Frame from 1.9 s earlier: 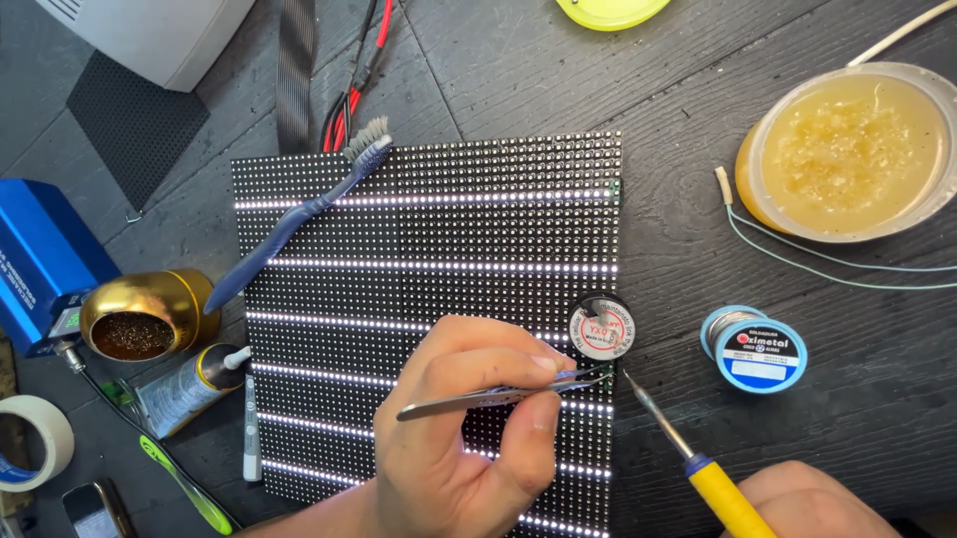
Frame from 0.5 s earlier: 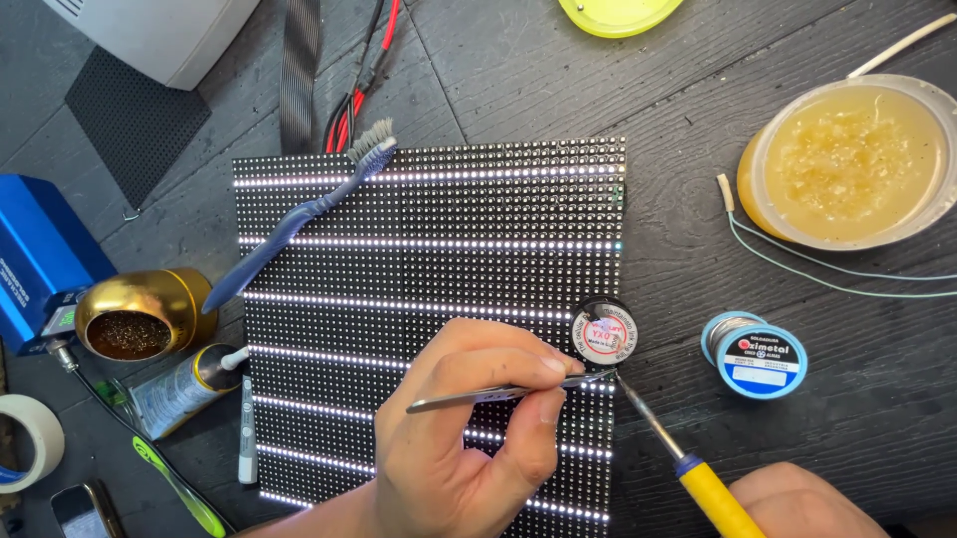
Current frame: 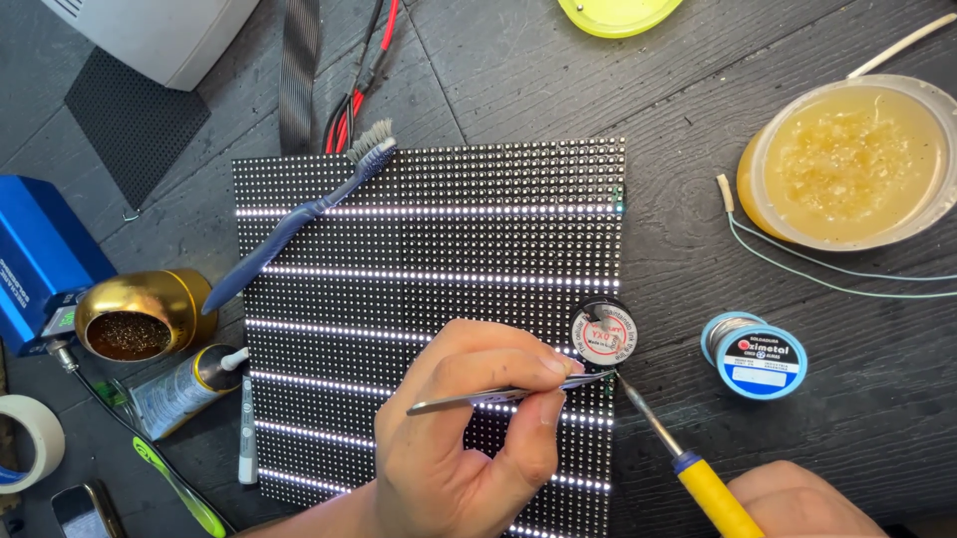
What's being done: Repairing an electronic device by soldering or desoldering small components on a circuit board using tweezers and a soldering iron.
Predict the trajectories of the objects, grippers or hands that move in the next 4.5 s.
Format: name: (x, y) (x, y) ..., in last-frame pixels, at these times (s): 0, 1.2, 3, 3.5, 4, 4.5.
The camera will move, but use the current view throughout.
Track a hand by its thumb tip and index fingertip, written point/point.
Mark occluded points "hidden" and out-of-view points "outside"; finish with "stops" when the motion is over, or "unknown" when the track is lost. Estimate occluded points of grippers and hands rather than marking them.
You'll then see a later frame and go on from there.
curved metal tweezers: (505, 393) (501, 396) (504, 400) (482, 303) (422, 307) (422, 307)
yellow and blue soldering iron: (712, 492) (712, 494) (720, 499) outside hidden outside
left hand: (546, 386)/(555, 368) (542, 387)/(550, 372) (546, 401)/(547, 381) (497, 434)/(487, 365) outside outside
right hand: (712, 537)/outside outside outside (817, 516)/outside unknown

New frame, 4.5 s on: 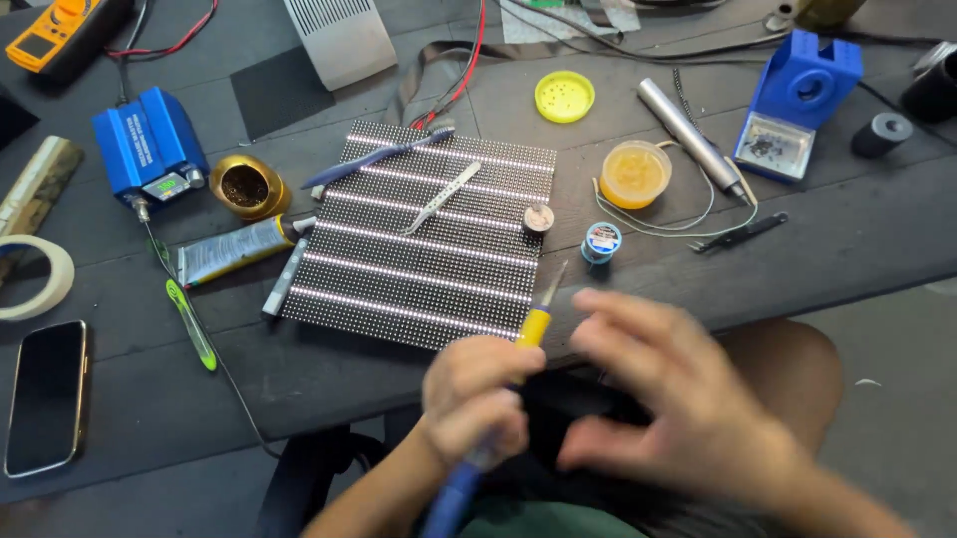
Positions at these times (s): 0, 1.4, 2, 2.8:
yellow and blue soldering iron: (526, 341) (519, 219) (513, 243) (471, 217)
blue solder wire spool: (601, 244) (605, 314) (597, 315) (600, 254)
left hand: (512, 429)/(505, 409) (553, 252)/(546, 254) (556, 259)/(547, 267) (498, 274)/(493, 250)
right hand: (565, 456)/(586, 337) (588, 289)/(572, 259) (583, 293)/(575, 260) (576, 254)/(577, 203)

